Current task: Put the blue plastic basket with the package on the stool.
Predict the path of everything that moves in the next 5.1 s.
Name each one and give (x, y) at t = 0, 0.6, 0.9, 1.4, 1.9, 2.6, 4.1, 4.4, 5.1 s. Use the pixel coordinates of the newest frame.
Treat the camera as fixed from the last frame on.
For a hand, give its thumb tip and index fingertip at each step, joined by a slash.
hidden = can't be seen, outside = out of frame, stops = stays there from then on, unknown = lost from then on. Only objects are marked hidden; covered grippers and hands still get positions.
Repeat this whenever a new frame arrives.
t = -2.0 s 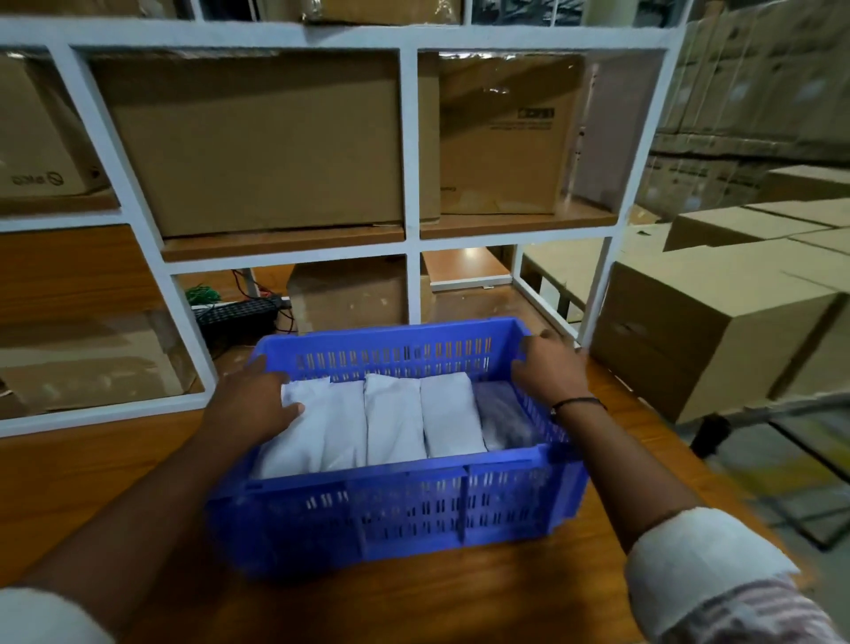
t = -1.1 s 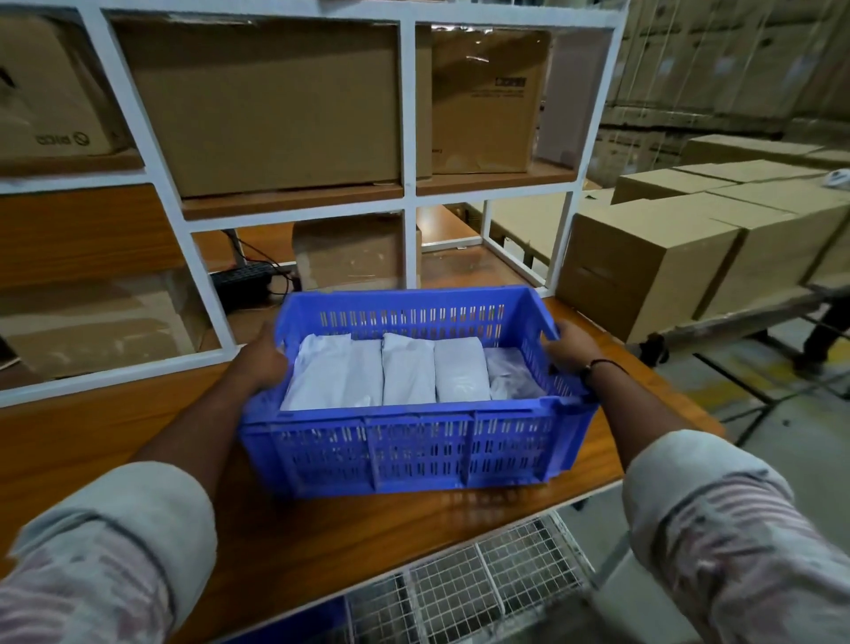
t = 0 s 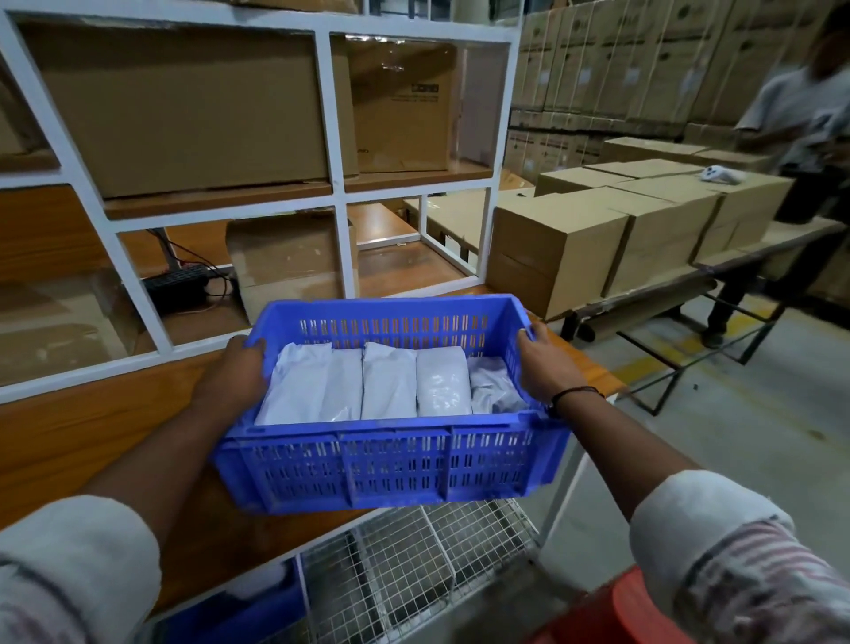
blue plastic basket: (394, 404) (556, 458) (688, 520) (844, 640) outside outside (802, 622) (805, 626) outside
left hand: (256, 375)/(256, 347) (407, 380)/(415, 367) (520, 407)/(531, 368) (641, 468)/(659, 432) (650, 490)/(679, 464) (648, 506)/(681, 484) (646, 515)/(676, 482) (646, 517)/(675, 484) (592, 566)/(591, 511)
right hand: (528, 365)/(525, 343) (748, 468)/(750, 445) outside outside outside outside outside outside (702, 636)/(704, 584)

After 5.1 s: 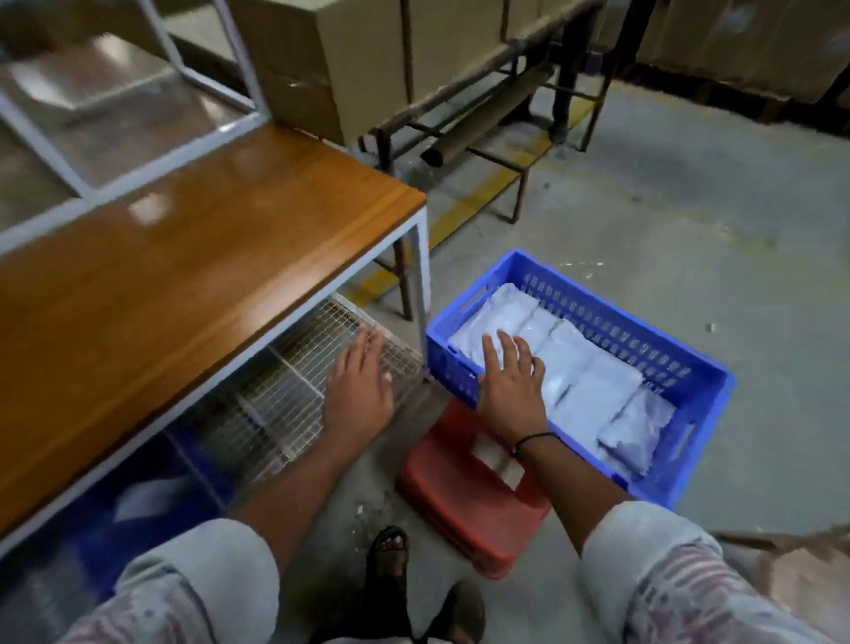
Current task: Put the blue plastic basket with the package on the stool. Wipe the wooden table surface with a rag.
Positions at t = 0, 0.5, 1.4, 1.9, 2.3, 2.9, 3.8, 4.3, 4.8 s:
left hand: (386, 376)/(378, 331) outside unknown
right hand: (484, 390)/(487, 351) (52, 589)/(18, 515) outside outside outside outside unknown

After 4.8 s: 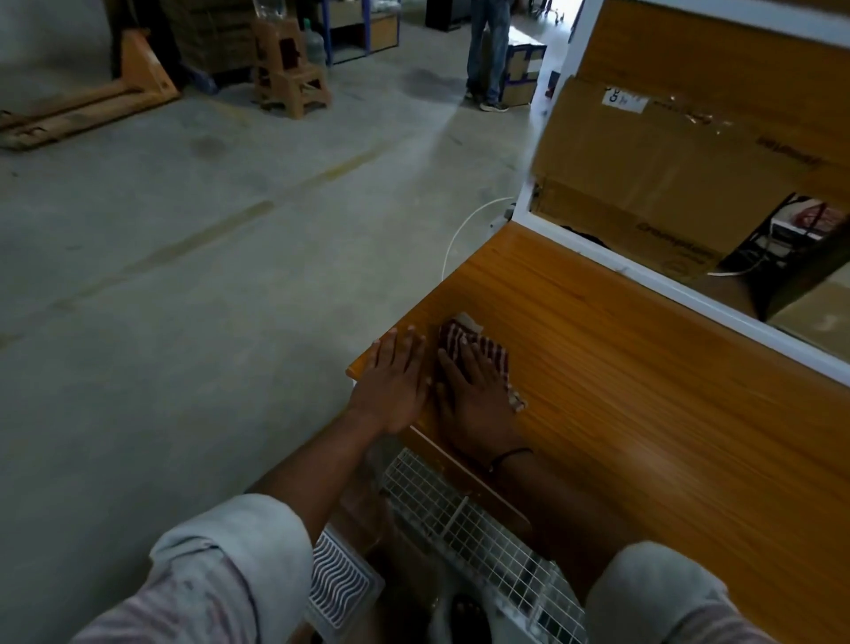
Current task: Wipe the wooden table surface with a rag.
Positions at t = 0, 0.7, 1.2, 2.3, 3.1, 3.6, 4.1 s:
maroon checkered rag: (478, 360) (481, 364) (483, 368) (466, 306) (464, 275) (525, 310) (470, 264)
left hand: (430, 373)/(419, 336) (441, 352)/(437, 314) (439, 348)/(436, 314) (442, 354)/(447, 320) (442, 350)/(445, 316) (482, 327)/(458, 293) (490, 321)/(469, 288)
right hand: (440, 383)/(446, 349) (471, 388)/(472, 350) (491, 391)/(476, 356) (475, 324)/(453, 302) (471, 283)/(459, 257) (521, 331)/(520, 300) (477, 273)/(463, 250)

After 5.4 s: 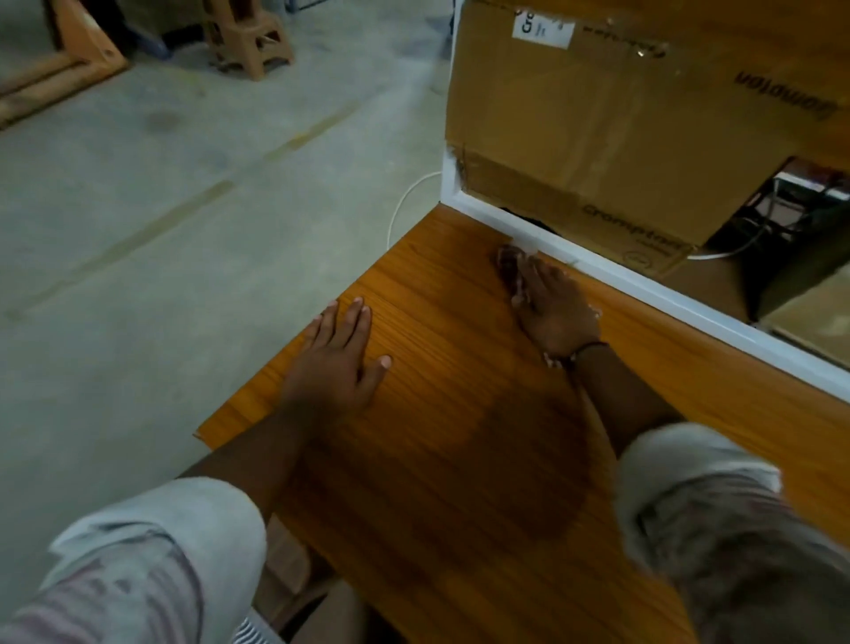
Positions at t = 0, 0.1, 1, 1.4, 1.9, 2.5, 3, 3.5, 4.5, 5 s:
maroon checkered rag: (531, 289) (488, 304) (454, 525) (408, 554) (572, 428) (491, 293) (506, 318) (500, 381) (526, 533) (685, 483)
left hand: (386, 357)/(366, 307) (386, 357)/(364, 308) (395, 411)/(374, 359) (396, 412)/(375, 358) (396, 411)/(375, 355) (413, 399)/(389, 341) (416, 400)/(392, 341) (416, 402)/(392, 341) (413, 405)/(385, 347) (524, 488)/(512, 401)
right hand: (515, 292)/(525, 254) (478, 328)/(486, 284) (443, 568)/(458, 497) (405, 609)/(404, 537) (550, 440)/(570, 407) (473, 307)/(482, 279) (497, 337)/(498, 302) (499, 409)/(496, 367) (513, 578)/(527, 515) (660, 491)/(685, 453)

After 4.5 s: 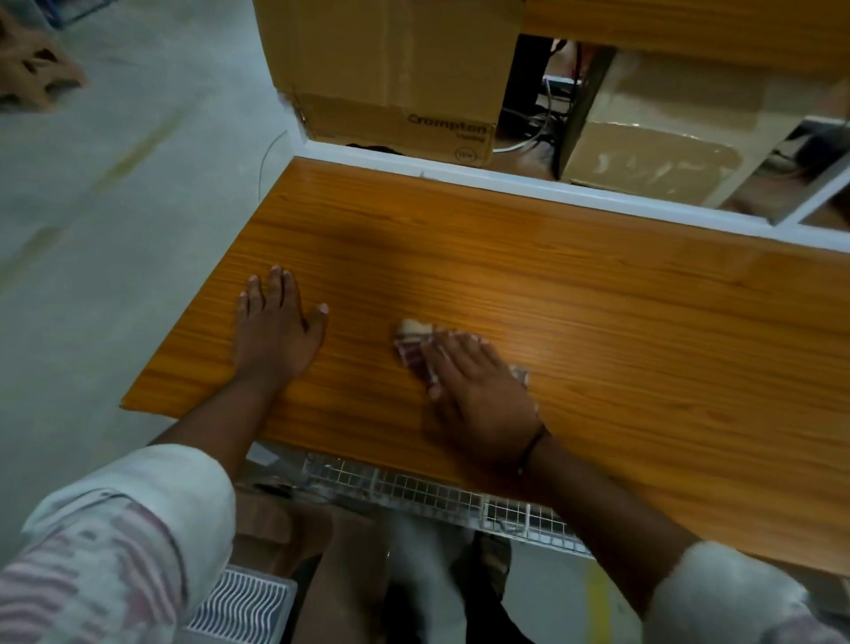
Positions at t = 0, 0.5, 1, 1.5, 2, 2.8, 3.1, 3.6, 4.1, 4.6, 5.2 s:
maroon checkered rag: (440, 356) (536, 287) (422, 196) (510, 204) (510, 232) (543, 309) (570, 331) (613, 378) (633, 282) (496, 206) (645, 230)
left hand: (324, 306)/(284, 273) (430, 330)/(404, 280) (439, 320)/(412, 265) (439, 316)/(413, 260) (437, 317)/(410, 261) (437, 321)/(410, 268) (438, 323)/(410, 270) (473, 368)/(439, 297) (543, 349)/(497, 281) (539, 344)/(503, 274) (541, 341)/(508, 274)
right hand: (439, 387)/(438, 346) (521, 297)/(532, 270) (411, 209)/(413, 188) (502, 214)/(502, 193) (503, 249)/(501, 229) (535, 326)/(540, 298) (562, 351)/(567, 319) (603, 400)/(608, 359) (620, 293)/(626, 267) (486, 221)/(483, 201) (639, 237)/(634, 218)

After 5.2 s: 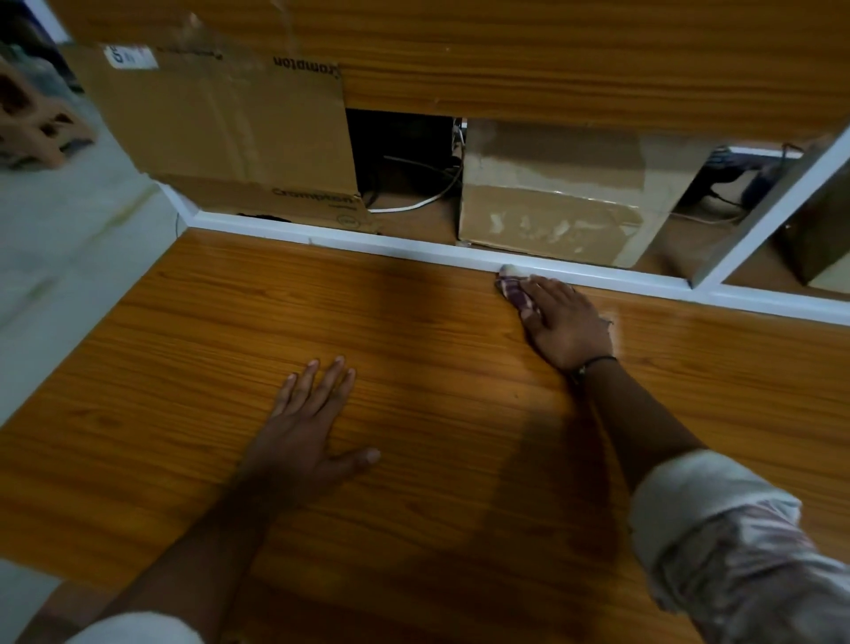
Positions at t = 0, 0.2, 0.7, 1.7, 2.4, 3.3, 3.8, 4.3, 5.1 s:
maroon checkered rag: (535, 299) (481, 315) (488, 366) (524, 549) (583, 356) (598, 307) (616, 354) (681, 494) (642, 539)
left hand: (376, 449)/(350, 365) (375, 449)/(350, 366) (375, 451)/(349, 368) (390, 557)/(347, 443) (472, 490)/(428, 392) (472, 476)/(437, 389) (472, 479)/(433, 392) (479, 503)/(432, 413) (499, 541)/(463, 444)
right hand: (525, 309)/(527, 284) (472, 336)/(472, 307) (485, 394)/(482, 357) (507, 590)/(516, 525) (567, 374)/(571, 342) (595, 326)/(587, 295) (610, 373)/(607, 339) (672, 523)/(670, 470) (637, 575)/(634, 509)

